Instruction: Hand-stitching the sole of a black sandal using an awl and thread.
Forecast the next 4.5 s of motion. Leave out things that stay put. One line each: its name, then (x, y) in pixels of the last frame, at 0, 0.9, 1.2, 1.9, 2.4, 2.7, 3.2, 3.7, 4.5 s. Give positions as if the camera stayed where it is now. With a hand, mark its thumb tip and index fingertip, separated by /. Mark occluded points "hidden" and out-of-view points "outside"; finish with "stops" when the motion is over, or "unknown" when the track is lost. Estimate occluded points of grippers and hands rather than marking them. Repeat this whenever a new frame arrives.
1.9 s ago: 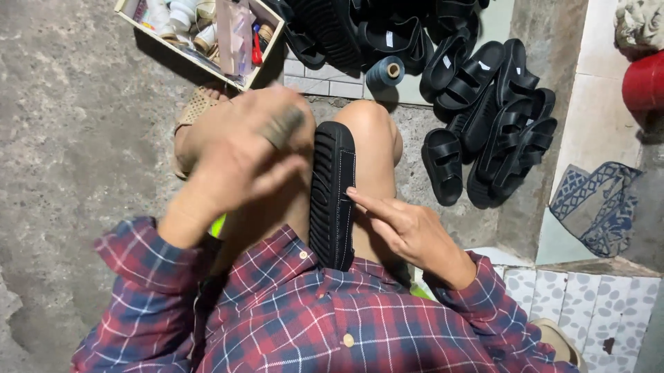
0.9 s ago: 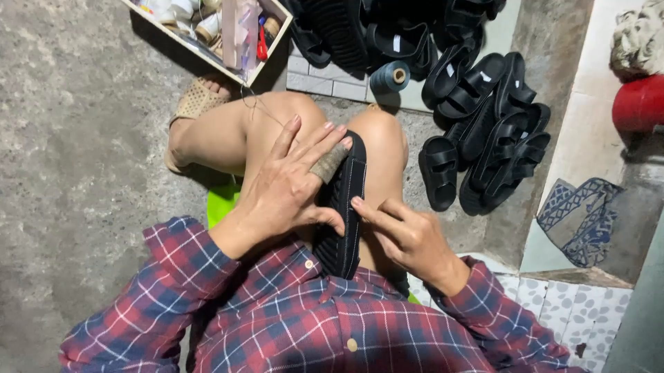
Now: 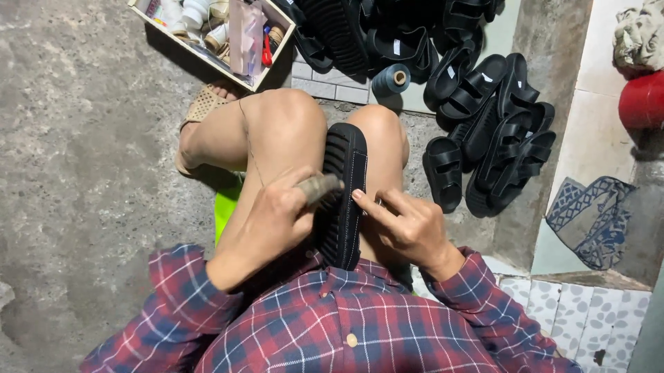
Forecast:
wooden-handled stitching awl: (371, 207) (393, 228) (398, 209) (402, 216) (391, 218) (391, 218) (387, 195) (376, 204) hidden
length of stitching thread: (250, 150) (369, 210) (371, 211) (372, 211) (369, 205) (366, 204) (349, 156) (310, 154) (252, 107)
left hand: (320, 207)/(334, 192) (303, 177)/(283, 185) (359, 211)/(351, 210) (332, 230)/(326, 225) (326, 218)/(324, 225) (350, 126)/(353, 163) (382, 22)/(378, 66) (266, 99)/(254, 89) (350, 213)/(316, 170)
right hand: (373, 210)/(354, 196) (404, 240)/(382, 222) (406, 223)/(391, 208) (413, 220)/(399, 208) (373, 213)/(374, 190) (370, 222)/(366, 216) (358, 199)/(362, 205) (386, 214)/(366, 188) (385, 214)/(361, 186)

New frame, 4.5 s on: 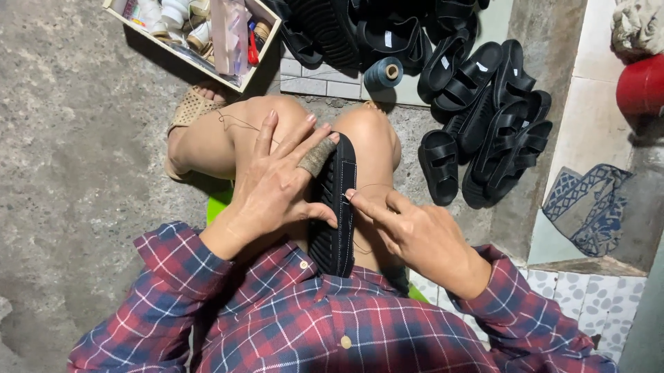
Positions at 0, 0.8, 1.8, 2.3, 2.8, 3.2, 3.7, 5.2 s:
wooden-handled stitching awl: hidden (361, 208) (367, 204) (391, 198) (414, 192) (432, 188) (373, 224) (381, 220)
length of stitching thread: (233, 120) (320, 207) (245, 171) (248, 173) (359, 201) (368, 204) (366, 203) (347, 207)
left hand: (340, 225)/(304, 181) (293, 225)/(299, 213) (331, 209)/(324, 201) (323, 206)/(321, 197) (330, 201)/(326, 179) (326, 214)/(323, 194) (342, 217)/(322, 228) (327, 98)/(329, 129)
right hand: (377, 222)/(350, 195) (362, 214)/(347, 197) (363, 210)/(343, 193) (359, 213)/(336, 193) (429, 226)/(399, 198) (421, 202)/(414, 182) (376, 233)/(371, 230) (354, 227)/(354, 227)

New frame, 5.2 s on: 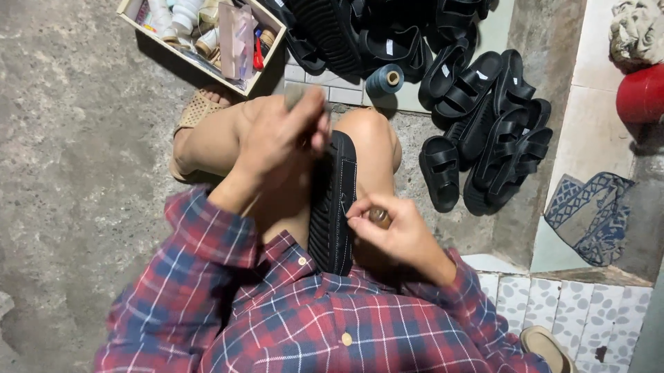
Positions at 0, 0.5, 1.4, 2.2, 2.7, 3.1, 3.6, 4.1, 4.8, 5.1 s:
wooden-handled stitching awl: (378, 214) (376, 187) hidden hidden hidden (366, 192) (368, 192) (379, 215) (369, 214) (369, 225)
length of stitching thread: (343, 200) (334, 140) (245, 110) (245, 110) (245, 110) (234, 136) (325, 188) (360, 193) (354, 199) (352, 200)
left hand: (323, 91)/(326, 122) (368, 20)/(356, 66) (331, 216)/(299, 169) (337, 210)/(320, 143) (335, 206)/(329, 134) (319, 213)/(332, 208) (325, 194)/(319, 186) (310, 173)/(295, 178) (324, 213)/(307, 217) (326, 210)/(328, 196)
right hand: (351, 222)/(351, 221) (347, 196)/(349, 199) (375, 207)/(350, 182) (364, 205)/(346, 183) (355, 200)/(344, 181) (361, 203)/(345, 188) (365, 203)/(345, 186) (401, 235)/(376, 213) (366, 221)/(358, 211) (373, 233)/(363, 224)

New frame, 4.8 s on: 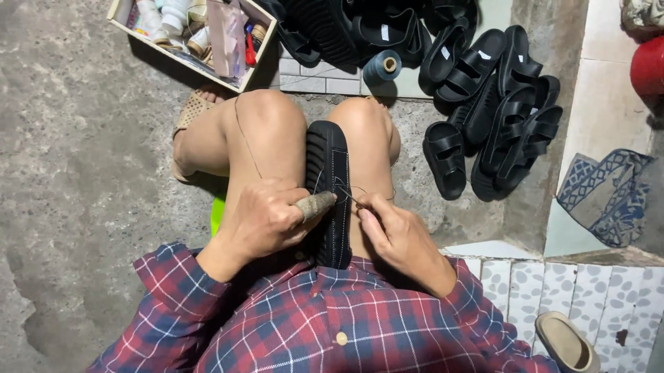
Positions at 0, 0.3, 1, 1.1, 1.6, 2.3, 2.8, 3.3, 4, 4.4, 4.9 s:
wooden-handled stitching awl: (363, 206) (362, 218) (369, 204) (374, 200) (373, 167) (358, 185) hidden hidden (361, 175) stops
length of stitching thread: (348, 192) (345, 194) (352, 170) (349, 178) (325, 146) (242, 102) (242, 102) (242, 102) (319, 191) (233, 137) (235, 130)
left hand: (315, 208)/(299, 213) (316, 205)/(318, 190) (322, 136)/(331, 157) (325, 99)/(329, 128) outside/(333, 28) (316, 178)/(317, 103) (325, 199)/(298, 153) (331, 195)/(289, 154) (301, 213)/(299, 207) (307, 192)/(314, 194) (315, 173)/(308, 164)
right hand: (361, 214)/(353, 204) (367, 226)/(356, 217) (350, 208)/(348, 204) (347, 214)/(344, 206) (345, 183)/(346, 183) (371, 199)/(350, 171) (371, 193)/(343, 169) (356, 185)/(335, 167) stops

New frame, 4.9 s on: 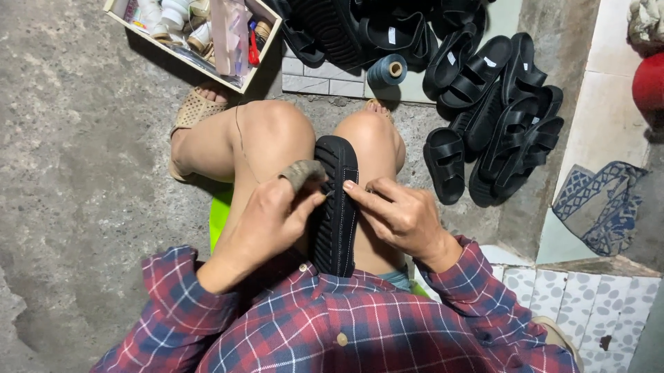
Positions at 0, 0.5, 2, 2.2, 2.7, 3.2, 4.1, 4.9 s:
wooden-handled stitching awl: (369, 193) (370, 192) (370, 217) (367, 218) (381, 222) (377, 228) (493, 187) (377, 229)
length of stitching thread: (243, 145) (326, 187) (361, 197) (355, 201) (358, 201) (357, 207) (364, 196) (362, 193)
left hand: (325, 194)/(318, 185) (325, 193)/(317, 185) (334, 214)/(310, 217) (327, 212)/(312, 213) (310, 209)/(268, 214) (310, 201)/(267, 207) (338, 204)/(330, 200) (335, 217)/(324, 215)
right hand: (363, 202)/(343, 188) (367, 202)/(345, 184) (370, 224)/(361, 218) (369, 227)/(357, 220) (381, 229)/(374, 228) (373, 232)/(370, 229) (469, 180)/(482, 163) (366, 229)/(361, 216)

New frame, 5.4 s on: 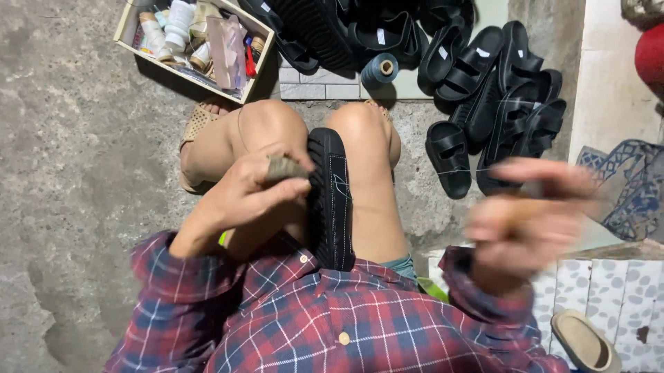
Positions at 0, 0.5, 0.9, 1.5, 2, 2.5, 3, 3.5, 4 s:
wooden-handled stitching awl: (514, 218) (374, 191) (365, 164) hidden hidden hidden (361, 176) (366, 172) (374, 198)
length of stitching thread: (415, 172) (332, 176) (319, 156) (246, 112) (246, 112) (246, 112) (232, 125) (316, 174) (354, 177)
left hand: (307, 186)/(308, 188) (313, 44)/(316, 91) outside/(303, 36) (323, 193)/(310, 132) (327, 196)/(295, 149) (328, 188)/(315, 123) (303, 193)/(315, 192) (315, 175)/(305, 171) (300, 176)/(280, 171)
right hand: (476, 218)/(535, 180) (346, 211)/(347, 207) (339, 177)/(341, 177) (367, 194)/(339, 166) (369, 195)/(338, 167) (346, 177)/(330, 161) (364, 186)/(340, 172) (360, 181)/(334, 164) (394, 212)/(367, 192)

